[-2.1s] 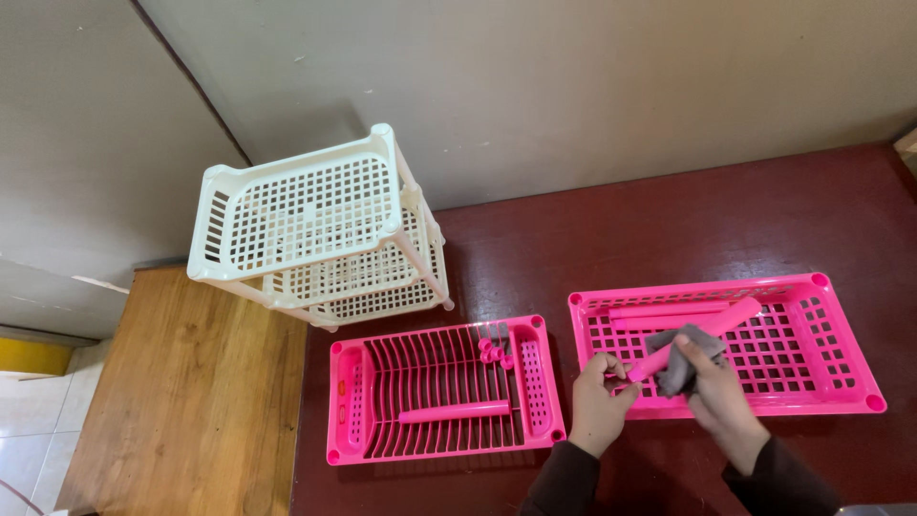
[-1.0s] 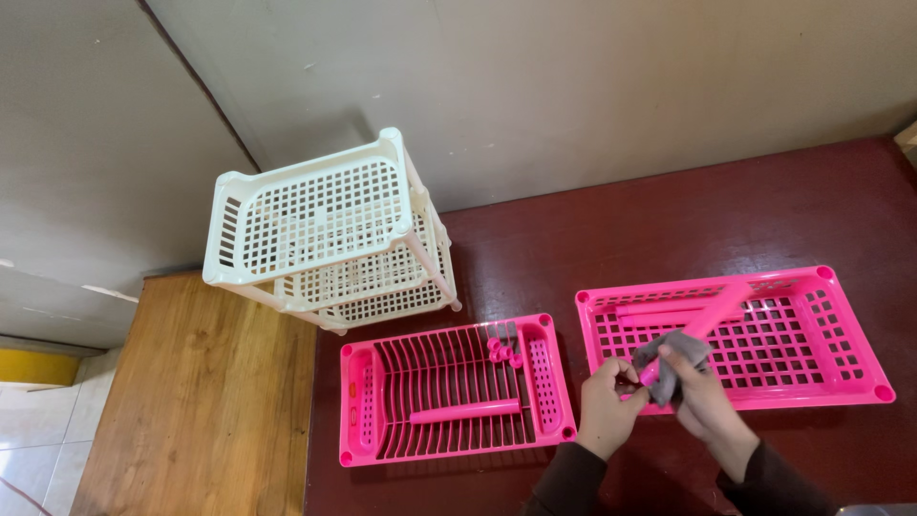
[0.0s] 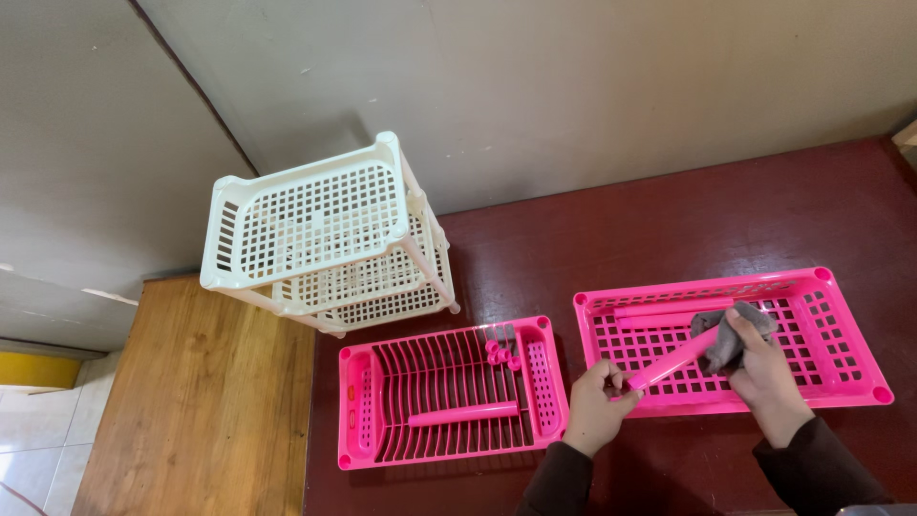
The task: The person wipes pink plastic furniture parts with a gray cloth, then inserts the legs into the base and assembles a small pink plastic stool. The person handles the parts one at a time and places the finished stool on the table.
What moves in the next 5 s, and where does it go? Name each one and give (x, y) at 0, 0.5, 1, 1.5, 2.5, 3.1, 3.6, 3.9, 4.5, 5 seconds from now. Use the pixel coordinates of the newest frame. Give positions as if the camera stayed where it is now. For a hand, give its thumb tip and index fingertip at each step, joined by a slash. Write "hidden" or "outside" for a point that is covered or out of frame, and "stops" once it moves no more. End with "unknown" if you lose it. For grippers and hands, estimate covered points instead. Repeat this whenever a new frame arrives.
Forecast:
gray cloth: (732, 334) (758, 342) (745, 347) (743, 344) (755, 331) (582, 374) (542, 381) (518, 381) (550, 338) (542, 347)
pink plastic tube leg: (692, 350) (687, 346) (674, 332) (675, 326) stops
pink plastic tube leg: (464, 414) (464, 414) (464, 414) (464, 414) (464, 414) (474, 414) (469, 401) (464, 349) (497, 371) (503, 365)
left hand: (638, 395)/(616, 389) (627, 369)/(622, 359) (621, 344)/(618, 326) (628, 350)/(613, 324) (551, 364)/(545, 340) (427, 420)/(423, 397) (430, 418)/(430, 408) (442, 400)/(448, 394) (471, 405)/(472, 401) (474, 396)/(472, 397)
right hand: (735, 312)/(729, 311) (749, 326)/(745, 323) (742, 340)/(748, 321) (737, 332)/(753, 322) (746, 326)/(758, 324) (576, 379)/(578, 356) (537, 380)/(540, 372) (531, 367)/(524, 371) (552, 327)/(546, 321) (544, 334)/(536, 332)

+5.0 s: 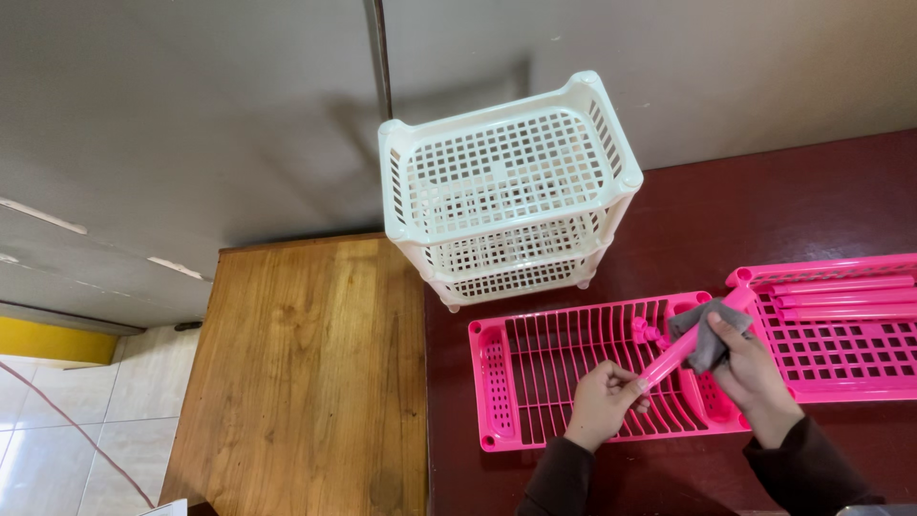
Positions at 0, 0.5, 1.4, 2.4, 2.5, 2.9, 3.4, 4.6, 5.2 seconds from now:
gray cloth: (711, 331) (669, 356) (734, 323) (691, 383) (718, 371) (764, 374) (838, 341) stops
pink plastic tube leg: (682, 348) (689, 322) (689, 349) (721, 336) (744, 342) (798, 354) (814, 363) (873, 331) (877, 328)
left hand: (639, 380)/(634, 382) (639, 374)/(633, 374) (645, 387)/(635, 383) (675, 387)/(665, 388) (690, 399)/(680, 398) (739, 410)/(724, 401) (756, 402)/(739, 391) (814, 386)/(799, 375) (820, 390)/(806, 376)
right hand: (717, 317)/(697, 315) (672, 345)/(657, 340) (742, 303)/(726, 299) (690, 374)/(684, 365) (720, 360)/(714, 353) (771, 359)/(760, 354) (857, 321)/(841, 317) (848, 325)/(822, 323) (849, 326)/(819, 325)

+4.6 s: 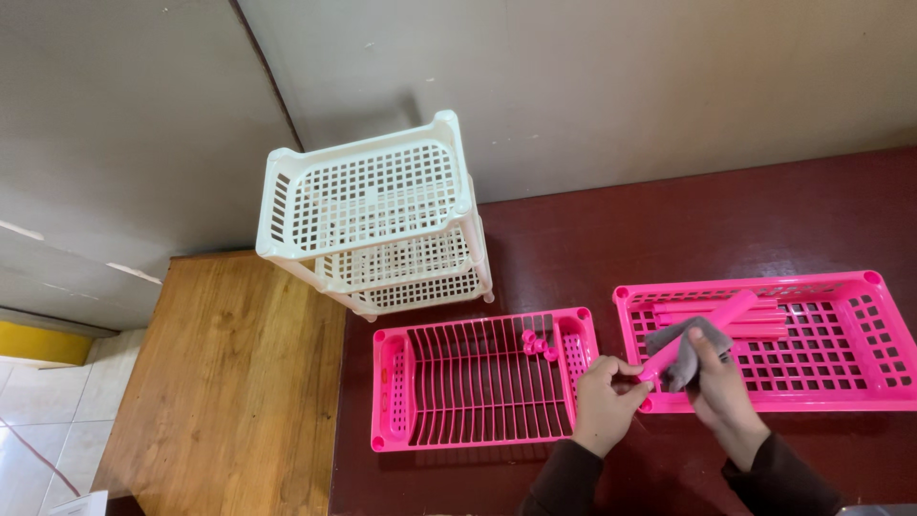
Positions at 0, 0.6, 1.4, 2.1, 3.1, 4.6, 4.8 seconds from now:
gray cloth: (689, 350) (685, 349) (729, 330) (695, 345) (671, 362) (717, 337) (661, 370)
pink plastic tube leg: (695, 335) (697, 332) (695, 348) (692, 341) (693, 337) (682, 353) (693, 335)
left hand: (648, 386)/(637, 375) (652, 389)/(642, 376) (650, 394)/(641, 384) (644, 393)/(633, 382) (637, 389)/(625, 382) (635, 392)/(619, 389) (636, 398)/(622, 390)
right hand: (700, 331)/(684, 330) (691, 332)/(672, 330) (741, 310)/(726, 309) (690, 334)/(681, 328) (674, 351)/(667, 344) (721, 318)/(711, 315) (656, 361)/(651, 353)

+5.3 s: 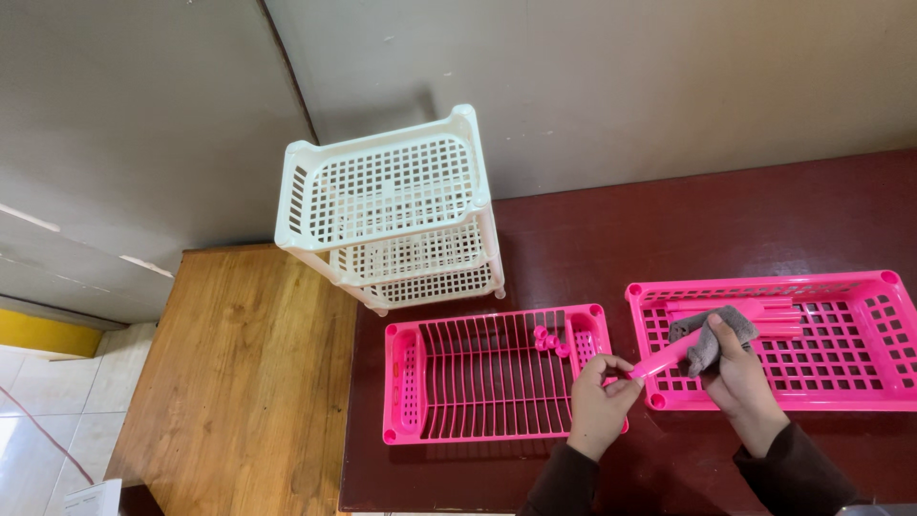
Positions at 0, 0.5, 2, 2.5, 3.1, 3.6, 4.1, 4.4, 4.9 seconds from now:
gray cloth: (712, 337) (708, 338) (662, 364) (717, 332) (689, 332) (660, 334) (623, 348) (668, 336) (718, 370)
pink plastic tube leg: (689, 343) (686, 344) (679, 338) (670, 349) (639, 350) (626, 343) (612, 335) (602, 351) (638, 356)
left hand: (639, 381)/(628, 367) (636, 390)/(617, 385) (634, 395)/(621, 390) (625, 386)/(614, 369) (601, 388)/(586, 384) (589, 385)/(566, 385) (571, 384)/(548, 381) (562, 381)/(544, 379) (585, 379)/(580, 368)
right hand: (717, 319)/(709, 318) (712, 318)/(692, 322) (662, 348)/(653, 346) (723, 314)/(715, 312) (694, 313)/(680, 315) (662, 310)/(650, 314) (625, 327)/(611, 332) (682, 319)/(669, 314) (718, 346)/(716, 338)

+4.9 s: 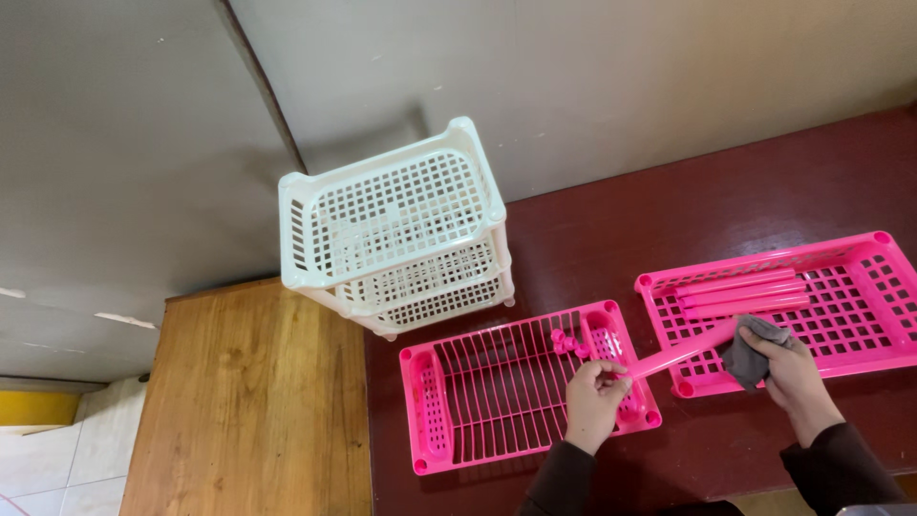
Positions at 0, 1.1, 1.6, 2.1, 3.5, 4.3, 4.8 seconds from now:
gray cloth: (752, 350) (815, 333) (784, 327) (632, 372) (626, 392) (626, 372) (576, 376)
pink plastic tube leg: (685, 350) (752, 321) (775, 320) stops
left hand: (629, 380)/(622, 369) (713, 353)/(693, 339) (750, 360)/(724, 330) (644, 382)/(621, 354) (615, 382)/(620, 366) (648, 375)/(611, 350) (609, 397)/(593, 370)
right hand: (749, 327)/(745, 318) (796, 314)/(815, 312) (769, 345)/(795, 309) (667, 410)/(655, 364) (665, 416)/(653, 370) (647, 412)/(630, 378) (718, 342)/(711, 322)

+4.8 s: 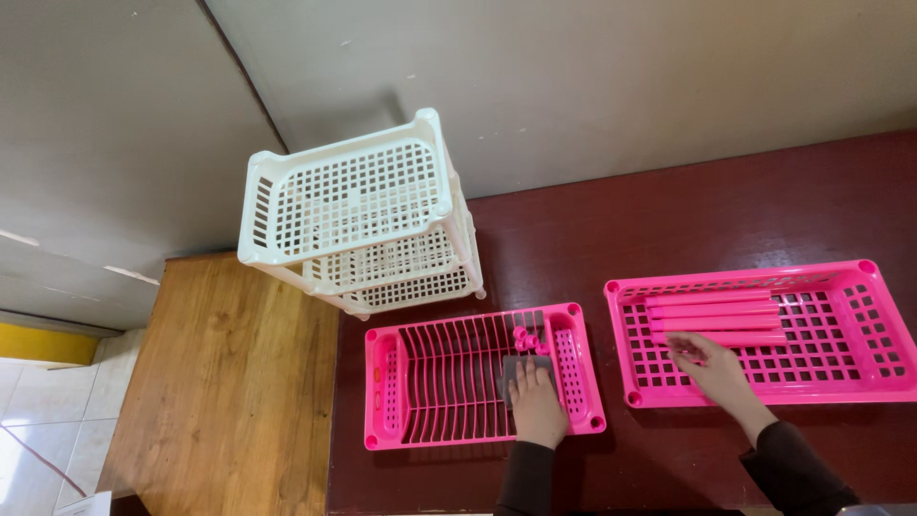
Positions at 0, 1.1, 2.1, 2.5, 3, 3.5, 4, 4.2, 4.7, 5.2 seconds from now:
pink plastic tube leg: (719, 340) (737, 363) (642, 305) (638, 284) (648, 265) (645, 260) (671, 262) (663, 263) (666, 263) (672, 264)
left hand: (554, 399)/(542, 372) (695, 432)/(686, 417) (631, 320)/(615, 308) (618, 299)/(604, 287) (622, 290)/(605, 272) (615, 287)/(609, 275) (647, 287)/(609, 261) (632, 280)/(608, 276) (629, 281)/(612, 271) (639, 274)/(617, 275)
right hand: (672, 357)/(669, 336) (773, 382)/(771, 361) (683, 390)/(671, 361) (685, 388)/(672, 361) (691, 404)/(693, 379) (692, 417)/(701, 391) stops

